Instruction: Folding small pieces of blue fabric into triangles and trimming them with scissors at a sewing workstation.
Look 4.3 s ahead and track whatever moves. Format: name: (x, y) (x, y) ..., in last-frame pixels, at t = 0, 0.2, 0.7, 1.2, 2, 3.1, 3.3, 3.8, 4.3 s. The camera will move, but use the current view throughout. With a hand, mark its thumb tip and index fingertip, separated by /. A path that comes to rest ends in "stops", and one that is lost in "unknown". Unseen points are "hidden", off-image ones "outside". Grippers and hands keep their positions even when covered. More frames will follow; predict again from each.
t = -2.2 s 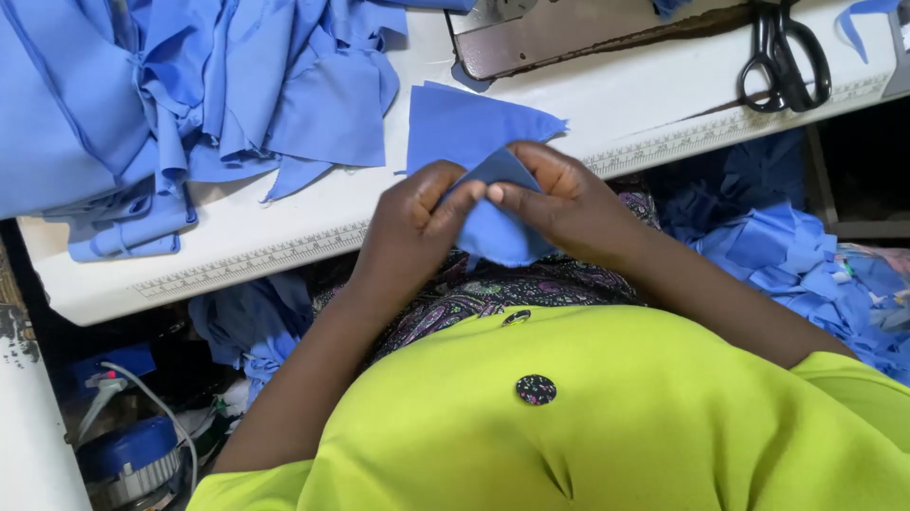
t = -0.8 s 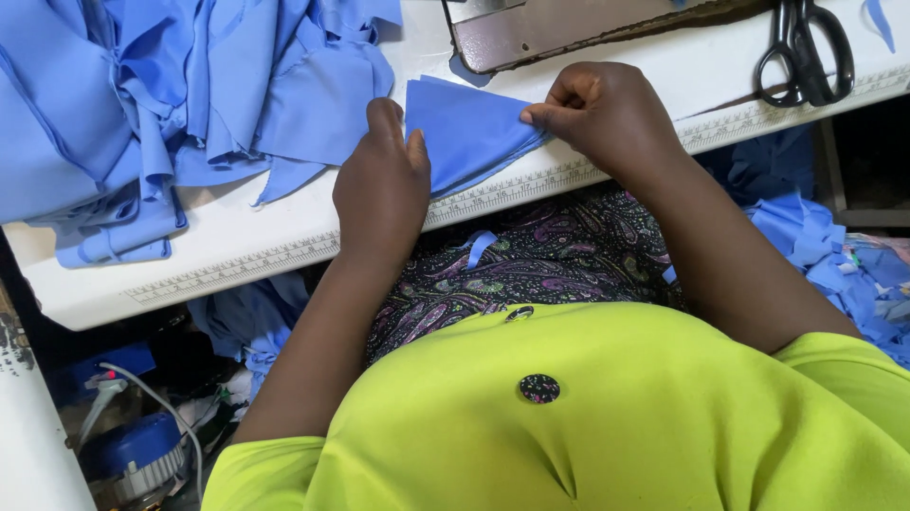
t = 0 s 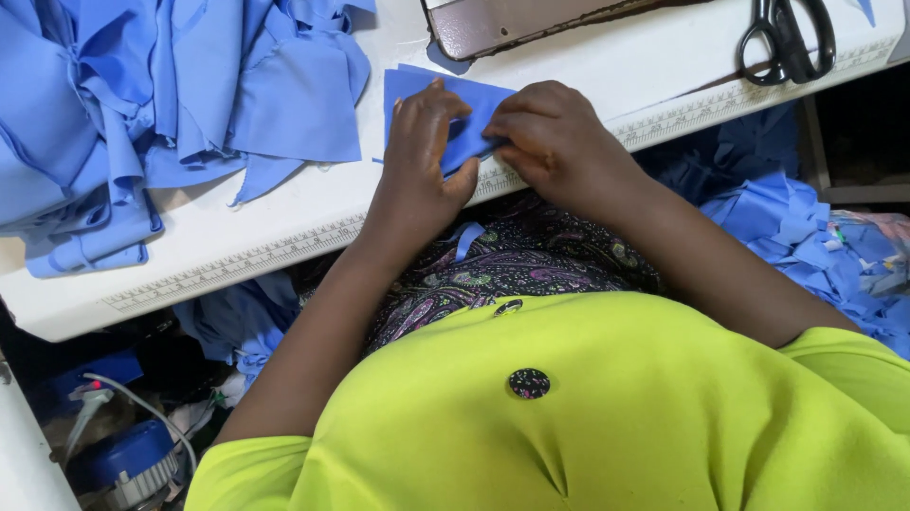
blue fabric triangle: (306, 114) (306, 114) (306, 114) (306, 114) (306, 114) (483, 239) (472, 190) (471, 165) (445, 113)
left hand: (473, 161)/(470, 115) (446, 173)/(461, 138) (447, 146)/(451, 135) (467, 153)/(469, 138) (391, 141)/(382, 120) (499, 238)/(488, 178) (433, 166)/(433, 163) (444, 176)/(423, 137) (392, 108)/(388, 127)
right hand: (493, 153)/(485, 134) (497, 146)/(485, 126) (499, 149)/(493, 127) (501, 156)/(478, 129) (549, 153)/(560, 84) (480, 239)/(475, 218) (510, 210)/(505, 186) (529, 132)/(531, 133) (513, 104)/(530, 113)

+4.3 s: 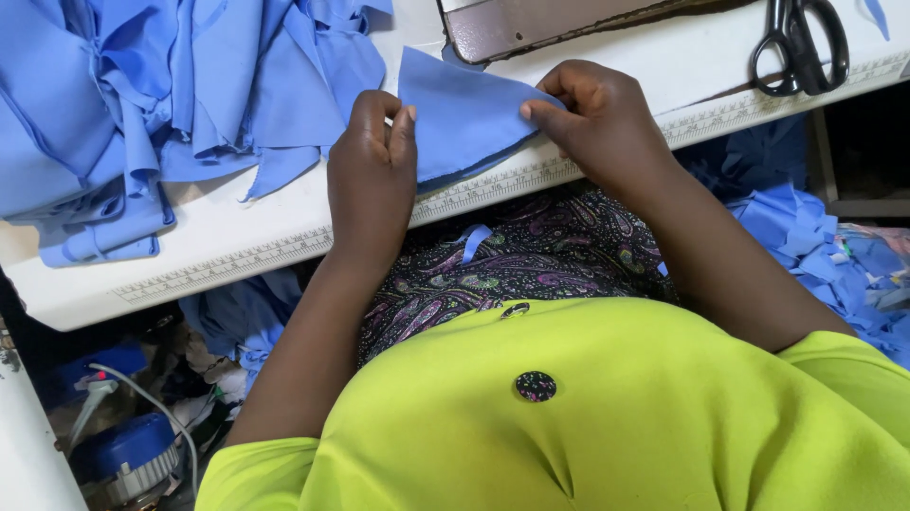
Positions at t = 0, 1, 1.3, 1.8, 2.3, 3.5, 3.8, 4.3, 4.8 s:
black-handled scissors: (793, 31) (793, 31) (793, 31) (793, 31) (804, 67) (638, 184) (636, 189) (593, 168) (588, 175)
blue fabric triangle: (458, 116) (476, 111) hidden hidden hidden hidden hidden hidden hidden
left hand: (407, 110)/(402, 129) (481, 140)/(491, 126) (518, 155)/(494, 83) (523, 176)/(502, 89) (515, 186)/(512, 143) (514, 196)/(526, 149) (509, 197)/(518, 150) (507, 205)/(517, 165) (500, 199)/(492, 163)
right hand: (526, 109)/(542, 119) (523, 99)/(548, 113) (526, 105)/(547, 114) (517, 201)/(518, 112) (790, 99)/(809, 82) (637, 253)/(708, 247) (663, 245)/(691, 258) (599, 239)/(666, 224) (600, 257)/(672, 237)

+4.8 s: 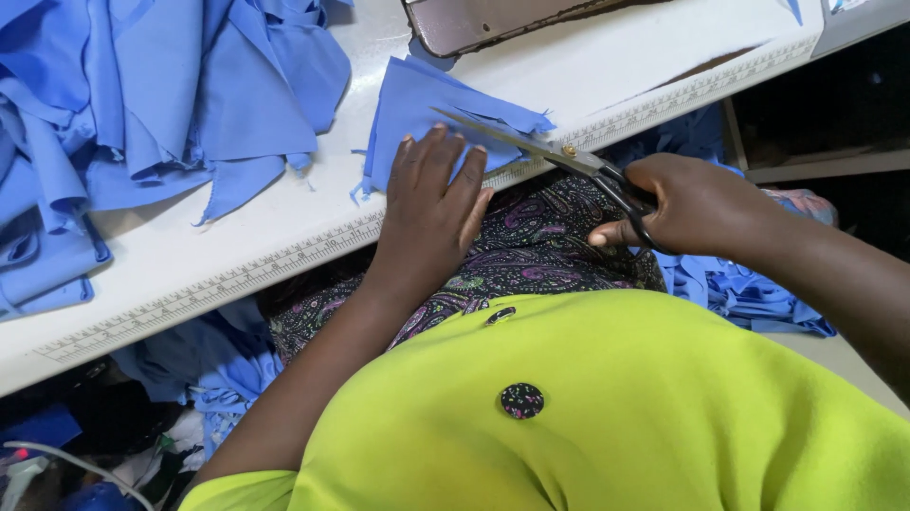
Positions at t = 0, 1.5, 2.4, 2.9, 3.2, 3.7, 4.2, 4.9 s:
black-handled scissors: (583, 160) (531, 145) (605, 189) (557, 160) (556, 164) (533, 156) (513, 151) (704, 181)
stack of blue fabric triangles: (438, 116) (420, 136) (437, 129) (428, 119) (426, 124) (449, 135) stops
blue fabric offcut strips: hidden (640, 90) (640, 90) (640, 90) (640, 90) (640, 90) (640, 90) (750, 127)
left hand: (488, 193)/(479, 157) (482, 196)/(471, 187) (451, 185)/(451, 173) (443, 203)/(462, 157) (444, 206)/(461, 161) (454, 207)/(478, 171) (453, 207)/(478, 171) (472, 181)/(479, 143)
right hand: (589, 241)/(654, 214) (541, 205)/(602, 209) (624, 263)/(664, 252) (563, 231)/(627, 212) (572, 234)/(636, 220) (551, 222)/(599, 220) (517, 223)/(567, 214) (666, 198)/(654, 240)

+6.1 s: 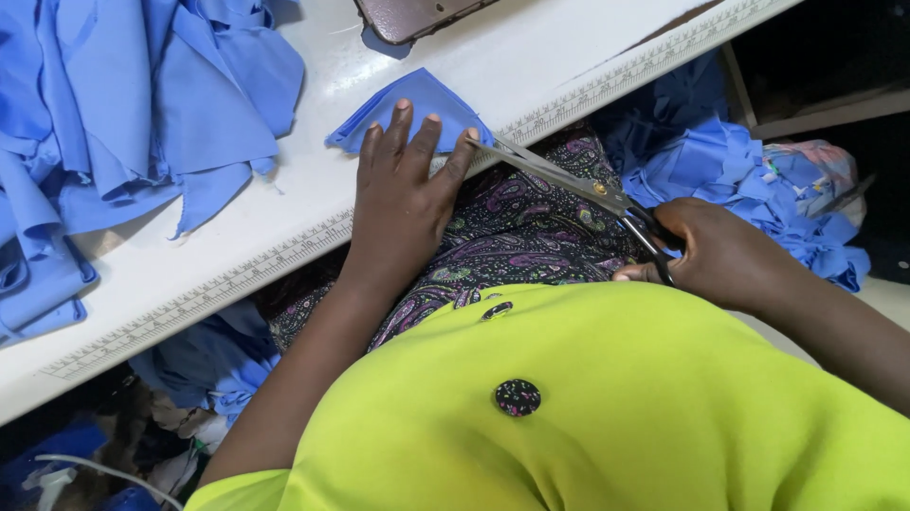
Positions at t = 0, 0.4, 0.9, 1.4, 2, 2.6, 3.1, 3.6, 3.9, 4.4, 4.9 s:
black-handled scissors: (609, 199) (603, 203) (587, 193) (590, 196) (555, 168) (529, 145) (572, 128) (761, 2) outside outside outside
stack of blue fabric triangles: (412, 116) (407, 116) (403, 112) (404, 109) (391, 103) (379, 110) (398, 114) (463, 106) (450, 109) (535, 79) outside
left hand: (451, 181)/(471, 135) (450, 176)/(465, 130) (450, 177)/(467, 133) (434, 169)/(441, 126) (437, 170)/(440, 126) (441, 167)/(440, 124) (445, 162)/(446, 124) (424, 143)/(416, 124) (395, 119)/(362, 99) (462, 103)/(451, 100) (370, 105)/(337, 77)
right hand: (616, 278)/(671, 256) (603, 276)/(661, 264) (585, 261)/(641, 257) (590, 260)/(640, 268) (560, 234)/(615, 239) (544, 214)/(598, 215) (573, 188)/(591, 226) (717, 93)/(731, 124) outside (536, 116)/(515, 21) outside

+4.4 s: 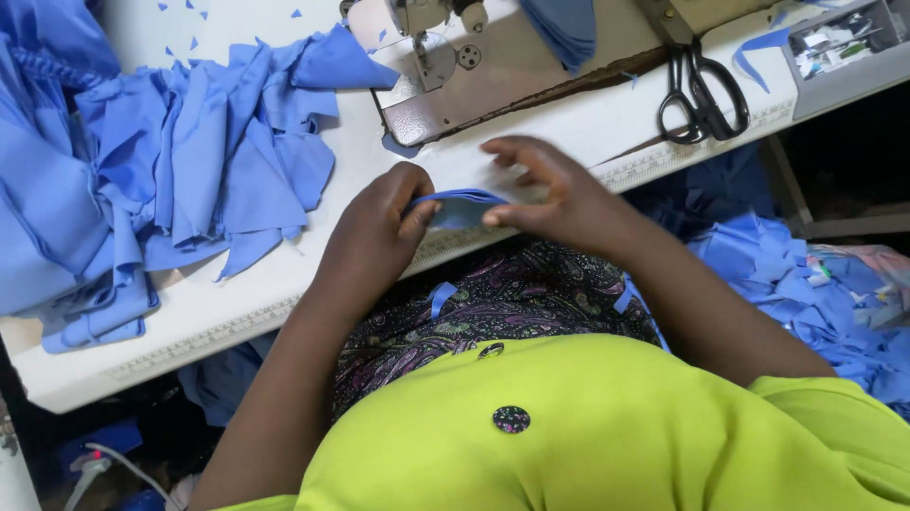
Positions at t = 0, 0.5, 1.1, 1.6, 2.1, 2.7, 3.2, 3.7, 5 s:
stack of blue fabric triangles: (458, 207) outside (487, 40) stops
blue fabric triangle: hidden hidden hidden (133, 116) (369, 244) (391, 218) (406, 209) (388, 210) (388, 210)
left hand: (434, 208)/(425, 205) (365, 202)/(345, 180) (333, 200)/(322, 185) (173, 134)/(144, 157) (370, 270)/(363, 268) (354, 218)/(340, 210) (430, 257)/(395, 198) (115, 168)/(131, 179) (371, 251)/(387, 256)
right hand: (488, 224)/(481, 150) outside (468, 127)/(470, 104) (430, 200)/(432, 185) (390, 208)/(401, 194) (457, 197)/(457, 188) (449, 232)/(459, 165) (473, 225)/(472, 190) (451, 273)/(449, 274)

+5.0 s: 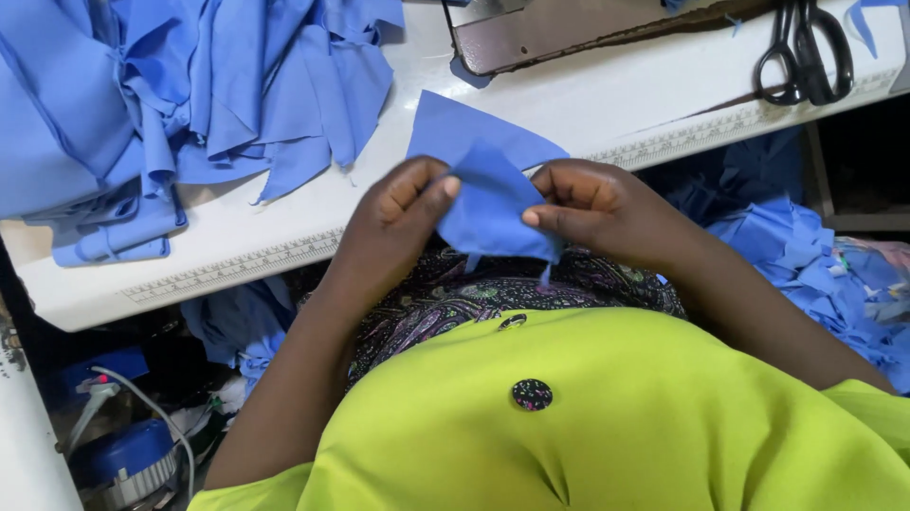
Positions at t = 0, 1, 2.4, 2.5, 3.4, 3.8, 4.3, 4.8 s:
blue fabric triangle: (492, 210) (468, 122) (483, 153) (467, 163) stops
blue fabric triangle: hidden hidden hidden hidden (227, 76) (389, 195) (446, 222) (478, 115)
left hand: (452, 182)/(463, 192) (403, 106)/(415, 114) (496, 181)/(473, 117) (432, 149)/(422, 125) outside (400, 113)/(410, 102) (417, 149)/(423, 154) (395, 127)/(391, 114)
right hand: (531, 218)/(525, 219) (543, 125)/(536, 138) (561, 143)/(597, 143) (572, 123)/(604, 140) (583, 135)/(605, 149) (473, 220)/(466, 102) (480, 240)/(515, 257) (569, 115)/(565, 105)

